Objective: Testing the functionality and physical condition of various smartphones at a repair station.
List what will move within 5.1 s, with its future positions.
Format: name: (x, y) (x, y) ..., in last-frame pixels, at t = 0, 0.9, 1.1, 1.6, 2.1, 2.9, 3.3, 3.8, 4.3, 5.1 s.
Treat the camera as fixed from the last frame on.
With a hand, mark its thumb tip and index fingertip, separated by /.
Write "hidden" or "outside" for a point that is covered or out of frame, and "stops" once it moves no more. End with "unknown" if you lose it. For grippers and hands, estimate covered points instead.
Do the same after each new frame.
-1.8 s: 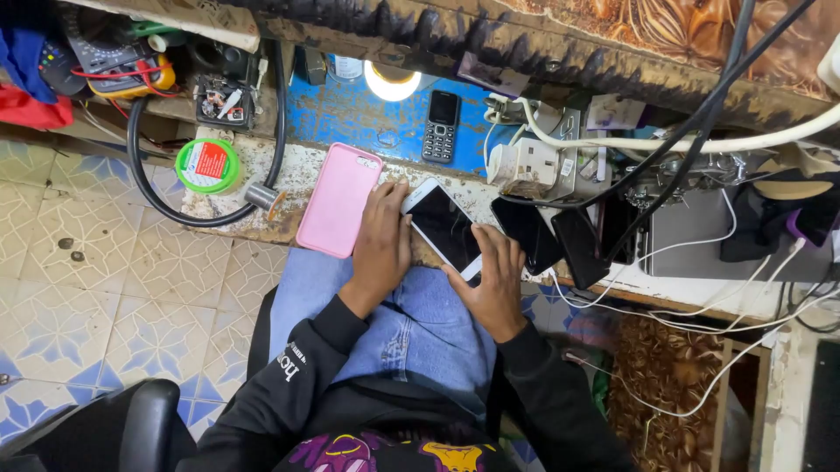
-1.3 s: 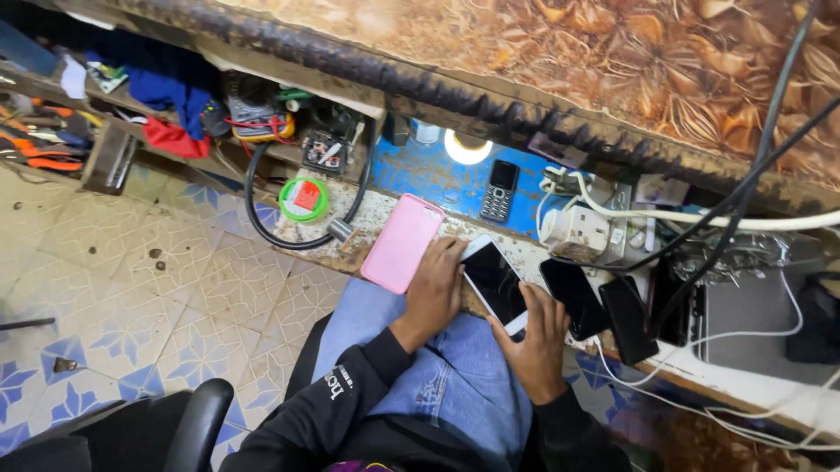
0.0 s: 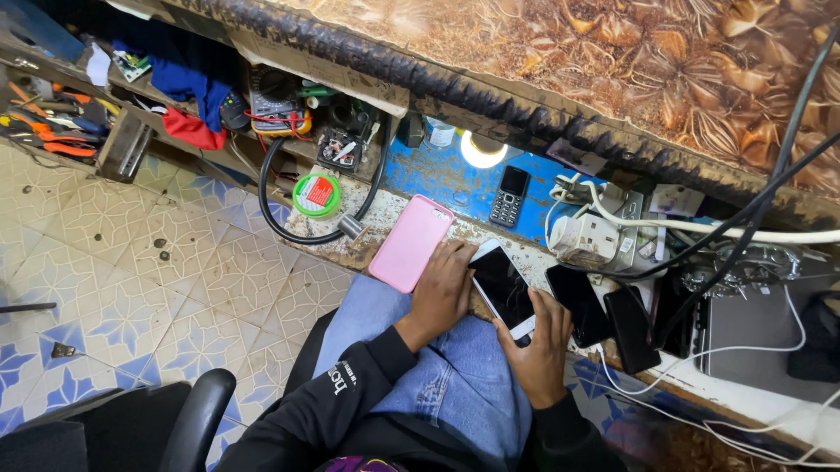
left hand: (472, 269)/(477, 246) (476, 269)/(480, 243) (474, 269)/(479, 241) (473, 268)/(479, 239) (474, 269)/(477, 236) (489, 276)/(479, 235) stops

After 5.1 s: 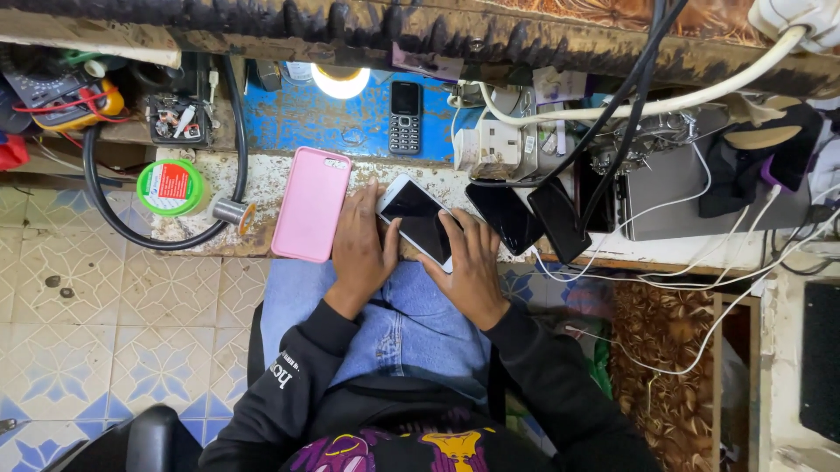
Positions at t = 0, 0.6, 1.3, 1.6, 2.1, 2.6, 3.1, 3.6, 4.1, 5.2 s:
left hand: (397, 216)/(374, 179) (390, 215)/(372, 180) (387, 212)/(373, 179) (386, 212)/(373, 179) (385, 212)/(372, 180) (388, 213)/(375, 181) (384, 213)/(374, 180) (379, 214)/(375, 182) (375, 218)/(373, 189) (373, 223)/(371, 200)
right hand: (417, 257)/(440, 214) (400, 240)/(408, 185) (398, 236)/(412, 183) (398, 238)/(412, 180) (398, 240)/(419, 181) (400, 242)/(404, 175) (418, 210)/(418, 173) (437, 203)/(425, 173) (418, 263)/(442, 199) (427, 265)/(453, 213)

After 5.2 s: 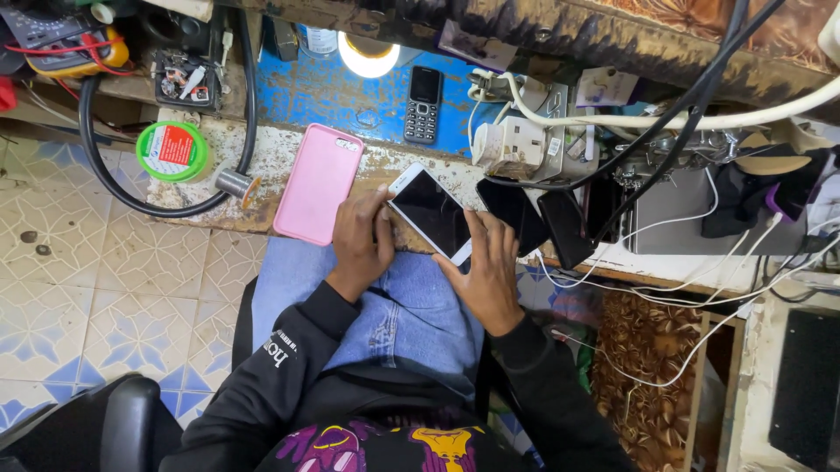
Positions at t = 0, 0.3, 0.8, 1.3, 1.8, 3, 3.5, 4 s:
left hand: (385, 209)/(387, 185) (377, 206)/(377, 174) (380, 205)/(375, 174) stops

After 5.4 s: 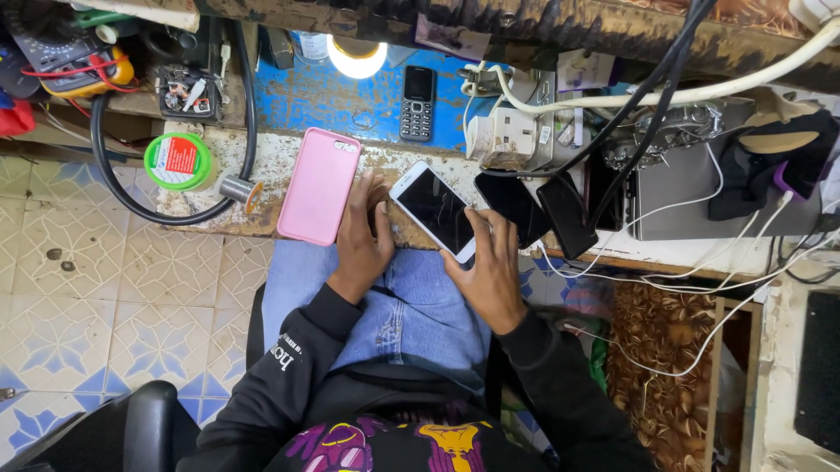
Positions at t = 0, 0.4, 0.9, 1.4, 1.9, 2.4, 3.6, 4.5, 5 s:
white smartphone: (434, 211) (435, 210) (437, 210) (438, 210) (435, 212) (439, 210) (448, 200) stops
left hand: (381, 203)/(367, 170) (382, 204)/(366, 170) (382, 204)/(366, 170) (382, 205)/(368, 173) (385, 204)/(373, 174) (386, 205)/(376, 176) (388, 205)/(383, 177) (420, 224)/(406, 182) (415, 217)/(403, 179)
right hand: (444, 253)/(467, 210) (444, 253)/(467, 209) (446, 252)/(472, 206) (454, 246)/(480, 203) (478, 230)/(478, 206) (487, 225)/(477, 206) (503, 214)/(503, 194) (507, 213)/(511, 192) (502, 215)/(515, 193)

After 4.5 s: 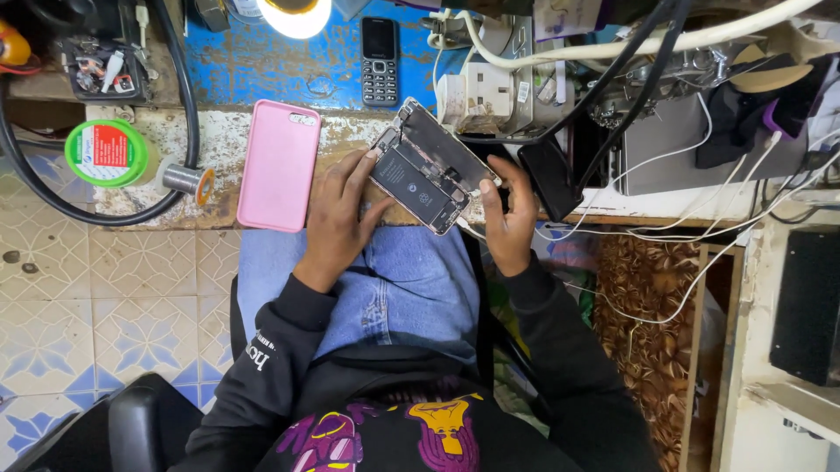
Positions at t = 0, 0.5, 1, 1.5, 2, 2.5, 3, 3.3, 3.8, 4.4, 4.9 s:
maroon smartphone: (589, 152) (589, 152) (589, 152) (589, 152) (589, 152) (589, 152) (598, 145) (588, 127) (607, 144) (611, 171) (605, 230)
left hand: (395, 199)/(374, 155) (389, 193)/(371, 153) (372, 185)/(358, 155) (365, 77)/(349, 65) (387, 64)/(344, 41) (377, 75)/(342, 45) (381, 277)/(393, 259) (377, 260)/(386, 240) (386, 259)/(392, 242) (399, 265)/(407, 245) (593, 282)/(604, 203)
right hand: (488, 181)/(490, 157) (483, 184)/(495, 158) (505, 255)/(487, 242) (352, 333)/(372, 324) (357, 334)/(374, 324) (453, 363)/(446, 330) (583, 142)/(611, 135) (562, 134)/(612, 125) (587, 133)/(630, 114) (598, 187)/(662, 168) (602, 270)/(650, 247)

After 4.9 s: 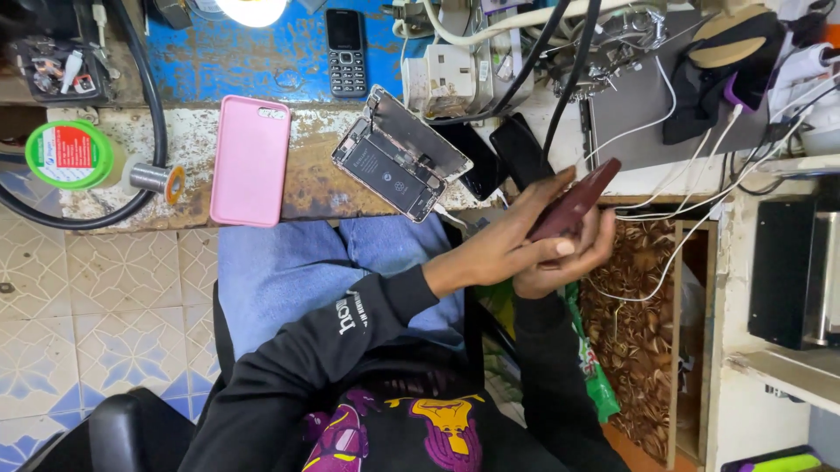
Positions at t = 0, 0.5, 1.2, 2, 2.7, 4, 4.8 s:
maroon smartphone: (574, 203) (558, 187) (543, 212) (535, 220) (530, 219) (448, 226) (455, 226)
left hand: (562, 252)/(568, 174) (559, 218)/(580, 142) (538, 198)/(563, 146) (529, 198)/(570, 153) (509, 181)/(565, 154) (416, 176)/(472, 157) (439, 179)/(486, 165)
right hand: (571, 241)/(617, 217) (593, 241)/(612, 209) (602, 246)/(586, 207) (601, 246)/(582, 211) (596, 244)/(561, 221) (451, 271)/(432, 237) (464, 245)/(435, 222)

